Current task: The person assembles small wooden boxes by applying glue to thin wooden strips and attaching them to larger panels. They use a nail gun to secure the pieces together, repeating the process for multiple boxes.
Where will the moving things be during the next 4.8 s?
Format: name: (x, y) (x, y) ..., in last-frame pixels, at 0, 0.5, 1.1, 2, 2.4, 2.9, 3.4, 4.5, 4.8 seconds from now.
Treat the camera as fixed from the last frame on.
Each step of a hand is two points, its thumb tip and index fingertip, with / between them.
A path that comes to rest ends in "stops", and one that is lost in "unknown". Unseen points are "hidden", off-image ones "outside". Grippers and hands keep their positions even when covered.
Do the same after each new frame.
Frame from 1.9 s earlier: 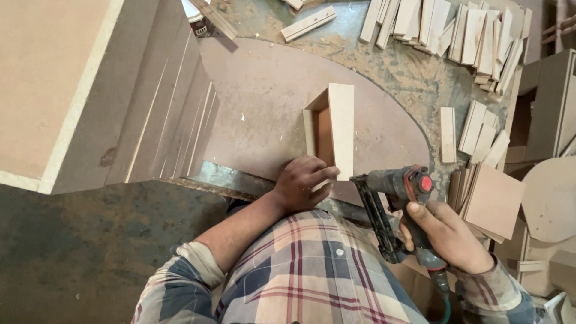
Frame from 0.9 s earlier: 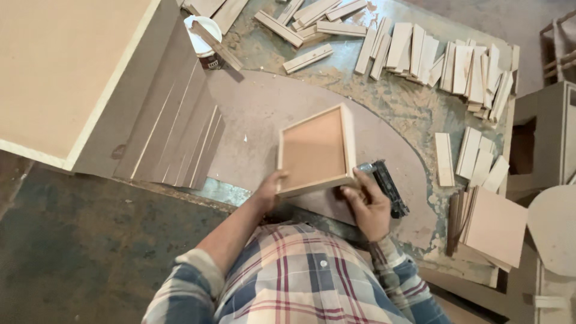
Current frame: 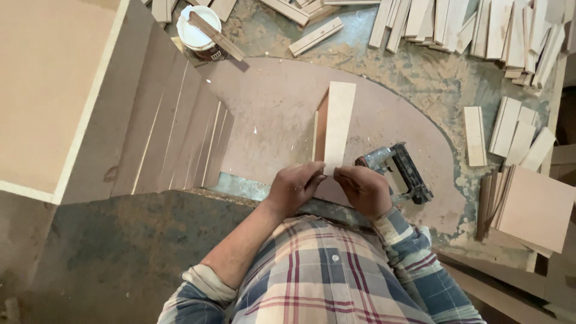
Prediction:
pneumatic nail gun: (398, 171) (398, 171) (398, 171) (398, 171) (398, 171) (395, 174) (391, 205) (400, 192) (396, 192)
left hand: (323, 178)/(323, 166) (322, 185)/(322, 175) (318, 182)/(322, 171) (337, 178)/(332, 172) (345, 177)/(342, 172) (354, 178)/(338, 178) (340, 179)/(338, 171) (340, 177)/(344, 171) (336, 177)/(343, 170)
right hand: (338, 178)/(340, 170) (334, 181)/(338, 171) (337, 181)/(335, 172) (352, 183)/(356, 159) (363, 194)/(367, 164) (378, 197)/(398, 170) (394, 193)/(392, 209) (411, 189)/(415, 221) (410, 186)/(414, 222)

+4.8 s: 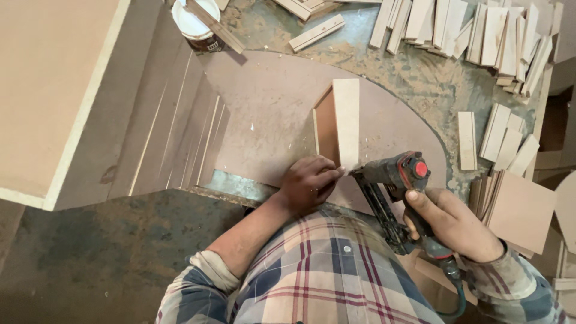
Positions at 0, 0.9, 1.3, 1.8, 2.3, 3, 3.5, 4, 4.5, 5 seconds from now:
pneumatic nail gun: (396, 196) (392, 199) (393, 197) (421, 179) (421, 175) hidden hidden hidden hidden (402, 187)
small open wooden box: (337, 126) (335, 129) (335, 128) (328, 127) (330, 133) hidden hidden outside outside outside
left hand: (335, 178)/(342, 171) (328, 175)/(345, 163) (328, 174)/(347, 161) (320, 166)/(331, 154) (300, 147)/(286, 115) outside (14, 186)/outside (59, 190)/outside (27, 188)/outside (207, 263)/(203, 260)
right hand: (410, 191)/(412, 227) (405, 197)/(408, 230) (404, 195)/(408, 227) (420, 178)/(431, 181) (388, 164)/(388, 147) (308, 98)/(279, 83) outside (147, 15)/outside (163, 6)/outside (381, 193)/(384, 186)

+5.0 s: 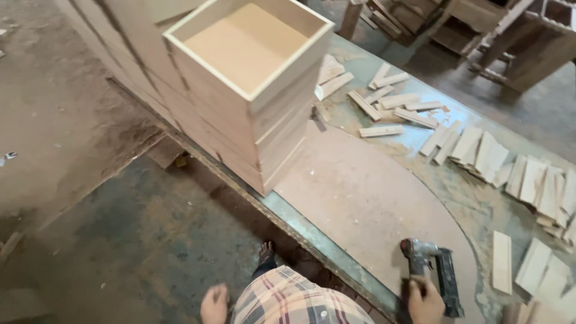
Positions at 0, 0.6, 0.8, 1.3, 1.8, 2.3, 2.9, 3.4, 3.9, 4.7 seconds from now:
pneumatic nail gun: (431, 270) (414, 261) (415, 268) (419, 267) (429, 268) (431, 282) stops
grooved wooden strip: (382, 131) (382, 131) (382, 131) (382, 131) (382, 131) (382, 131) (382, 131) (371, 158) (366, 188) (354, 218)
flat wooden strip: (560, 284) (560, 284) (560, 284) (560, 284) (560, 284) (560, 284) (538, 318) (479, 292) (409, 261) (354, 226)
left hand: (228, 282)/(225, 279) (307, 229)/(308, 224) (286, 124)/(283, 108) (260, 96)/(251, 72) (296, 141)/(290, 120) (326, 269)/(331, 257) (335, 234)/(338, 230) (337, 188)/(335, 170) (329, 216)/(323, 214) (340, 236)/(344, 217)
right hand: (410, 275)/(413, 271) (391, 277)/(411, 268) (390, 283)/(409, 275) (393, 284)/(411, 279) (396, 285)/(417, 280) outside outside (438, 312)/(446, 322) (381, 277)/(373, 277) (341, 252)/(348, 223)

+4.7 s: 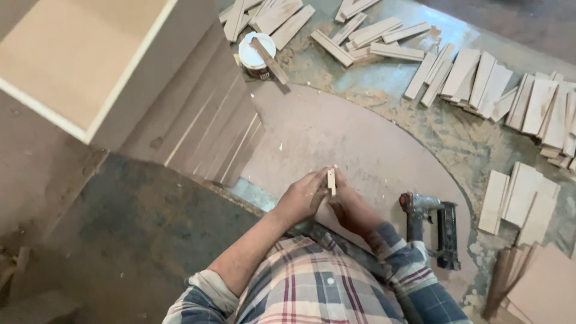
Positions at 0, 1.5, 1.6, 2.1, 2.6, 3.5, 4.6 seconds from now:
grooved wooden strip: (330, 180) (336, 161) (334, 158) (304, 133) (280, 124) (279, 128) (325, 184)
flat wooden strip: (334, 185) (341, 174) (339, 171) (310, 144) (288, 135) (291, 136) (335, 180)
wooden glue spreader stick: (269, 60) (269, 60) (269, 60) (269, 60) (262, 47) (266, 54) (357, 210)
left hand: (327, 188)/(329, 165) (330, 189)/(328, 168) (334, 189)/(325, 173) (312, 178)/(303, 179) (294, 179)/(288, 179) (305, 171)/(294, 168) (326, 192)/(314, 187)
right hand: (333, 200)/(337, 167) (333, 189)/(338, 155) (332, 190)/(338, 156) (314, 135)/(319, 100) (266, 81)/(259, 42) (282, 57)/(276, 55) (381, 222)/(376, 208)

